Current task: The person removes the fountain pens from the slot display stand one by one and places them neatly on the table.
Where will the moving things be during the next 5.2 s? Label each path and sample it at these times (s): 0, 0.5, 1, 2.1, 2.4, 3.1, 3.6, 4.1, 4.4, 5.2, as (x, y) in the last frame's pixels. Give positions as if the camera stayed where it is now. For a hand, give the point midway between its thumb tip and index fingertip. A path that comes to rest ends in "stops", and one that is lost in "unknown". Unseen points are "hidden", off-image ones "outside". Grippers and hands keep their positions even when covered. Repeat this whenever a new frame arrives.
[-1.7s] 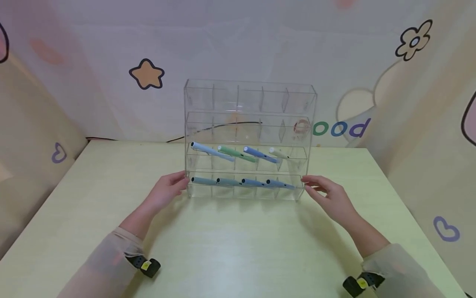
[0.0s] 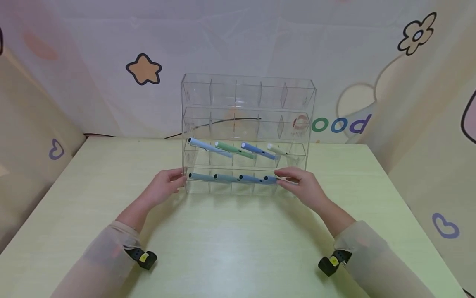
blue fountain pen: (277, 180) (278, 180) (282, 174) (279, 184) (272, 195) (251, 215) (227, 229) (208, 239) (202, 241) (197, 242)
right hand: (276, 176) (272, 178) (276, 172) (277, 181) (269, 188) (249, 200) (229, 208) (212, 209) (207, 212) (203, 214)

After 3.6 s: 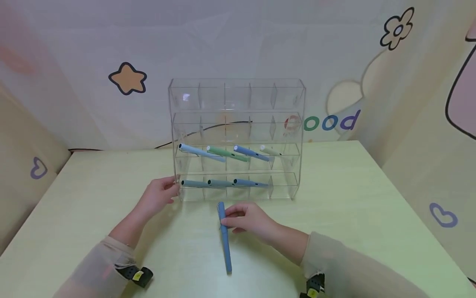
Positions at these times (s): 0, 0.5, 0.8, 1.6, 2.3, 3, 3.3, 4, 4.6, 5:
blue fountain pen: (225, 237) (206, 250) (199, 252) (194, 254) stops
pale cream fountain pen: (271, 151) (271, 151) (271, 151) (271, 151) (271, 151) (271, 151) (271, 151) (271, 151) (274, 152) (280, 145)
right hand: (226, 215) (208, 217) (203, 221) (199, 223) (209, 212) (250, 191) (263, 179) (276, 149) (267, 150) (275, 142)

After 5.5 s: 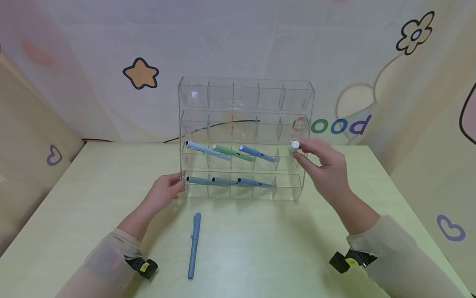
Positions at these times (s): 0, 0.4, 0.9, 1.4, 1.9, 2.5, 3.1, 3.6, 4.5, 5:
pale cream fountain pen: (294, 151) (275, 185) (255, 210) (241, 219) (233, 223) (224, 227) (217, 234) (216, 236) (205, 242) (204, 243)
right hand: (293, 151) (278, 175) (261, 189) (248, 196) (241, 198) (233, 201) (225, 203) (218, 208) (210, 212) (213, 207)

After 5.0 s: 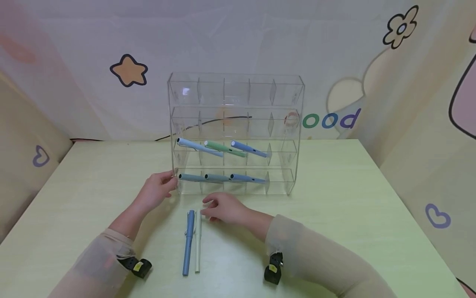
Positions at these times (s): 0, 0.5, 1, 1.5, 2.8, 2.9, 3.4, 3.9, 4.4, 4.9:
blue fountain pen: (247, 179) (247, 179) (247, 179) (246, 179) (247, 175) (247, 175) (248, 172) (242, 175) (239, 187) (232, 197)
right hand: (207, 205) (233, 193) (245, 176) (238, 177) (240, 173) (239, 173) (239, 170) (237, 171) (235, 178) (230, 184)

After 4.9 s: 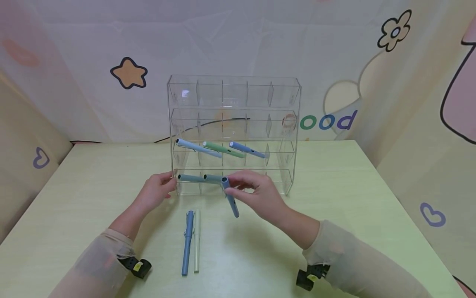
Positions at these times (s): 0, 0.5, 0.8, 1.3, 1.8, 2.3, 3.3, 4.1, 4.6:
blue fountain pen: (231, 197) (225, 209) (224, 215) (222, 224) (218, 230) (214, 236) (204, 241) stops
right hand: (229, 184) (227, 189) (228, 191) (227, 197) (224, 198) (216, 206) (209, 211) (213, 201) (223, 184)

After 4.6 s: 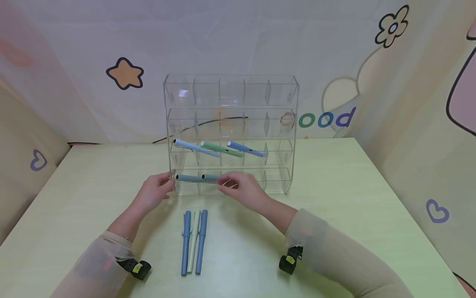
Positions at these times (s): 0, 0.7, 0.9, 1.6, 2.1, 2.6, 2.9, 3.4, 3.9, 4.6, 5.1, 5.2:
gray-green fountain pen: (216, 179) (216, 179) (218, 179) (222, 169) (229, 169) (232, 187) (233, 191) (231, 205) (229, 216) (228, 229) (213, 245) (213, 245)
right hand: (222, 184) (218, 176) (217, 177) (221, 168) (229, 164) (232, 176) (234, 180) (232, 190) (231, 195) (230, 201) (226, 211) (223, 212)

